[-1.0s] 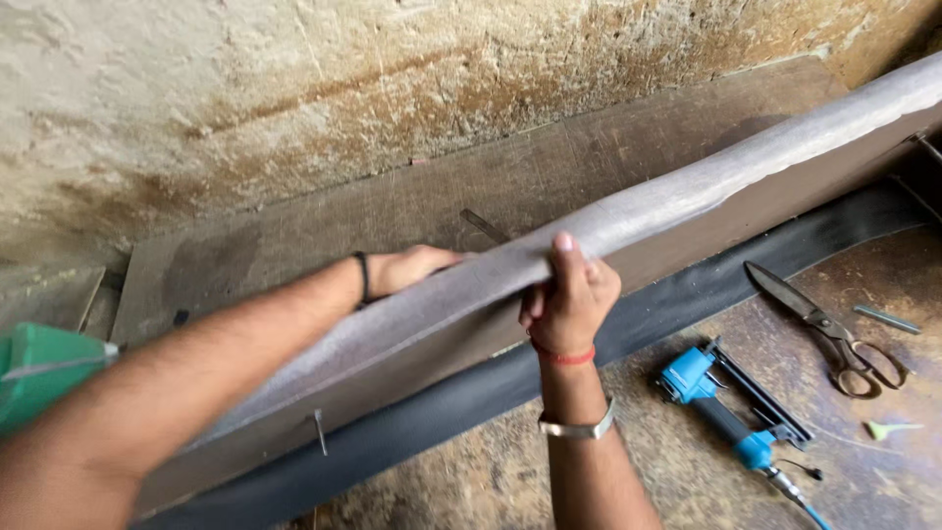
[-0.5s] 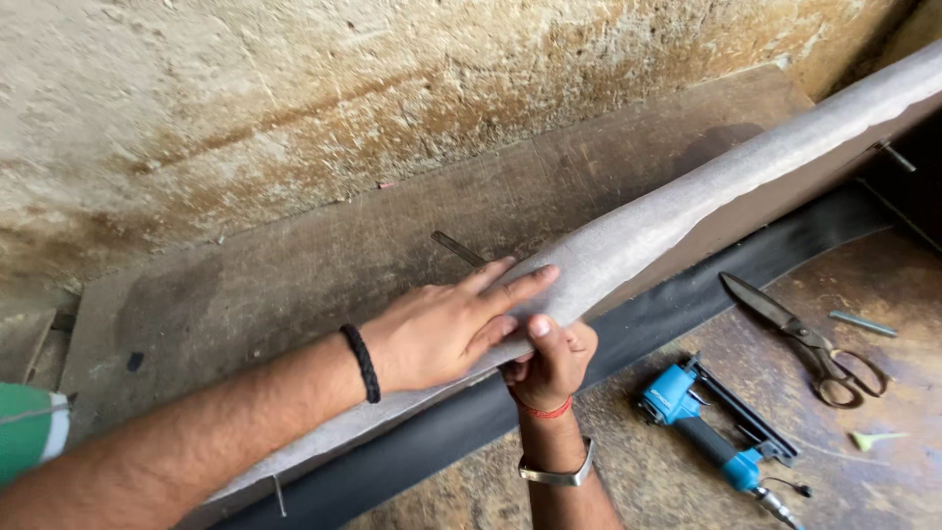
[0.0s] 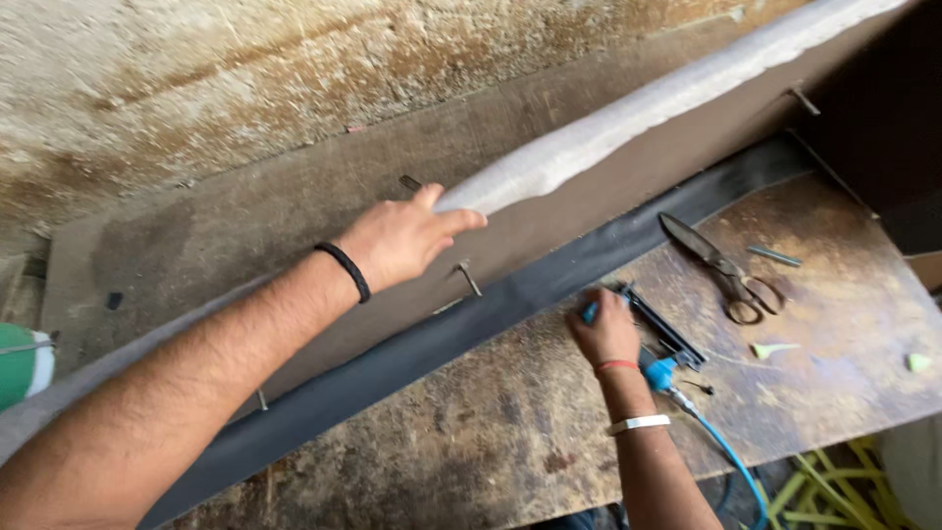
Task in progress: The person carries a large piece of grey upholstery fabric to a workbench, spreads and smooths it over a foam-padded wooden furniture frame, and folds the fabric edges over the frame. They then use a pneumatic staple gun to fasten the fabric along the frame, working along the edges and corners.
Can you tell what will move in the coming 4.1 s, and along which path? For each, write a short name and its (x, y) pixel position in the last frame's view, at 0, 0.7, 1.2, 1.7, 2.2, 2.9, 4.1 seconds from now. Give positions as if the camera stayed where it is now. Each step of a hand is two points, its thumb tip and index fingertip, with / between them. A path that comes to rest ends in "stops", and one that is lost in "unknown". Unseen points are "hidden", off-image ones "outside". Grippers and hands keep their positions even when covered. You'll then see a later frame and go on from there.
blue pneumatic staple gun: (637, 330) (521, 286) (490, 278) (579, 317) (610, 347) (610, 347) (606, 240)
grey upholstery fabric: (483, 191) (479, 180) (483, 178) (492, 190) (532, 195) (580, 160) (579, 150)
left hand: (451, 246)/(480, 226) (448, 246)/(488, 208) (437, 248)/(495, 207) (481, 233)/(486, 160) (530, 165)/(541, 172) (545, 193)/(582, 121) (532, 199)/(579, 115)
right hand: (567, 318)/(587, 299) (512, 320)/(525, 312) (492, 305)/(496, 285) (558, 331)/(584, 302) (589, 176)/(567, 194) (549, 287)/(562, 285) (580, 248)/(588, 233)

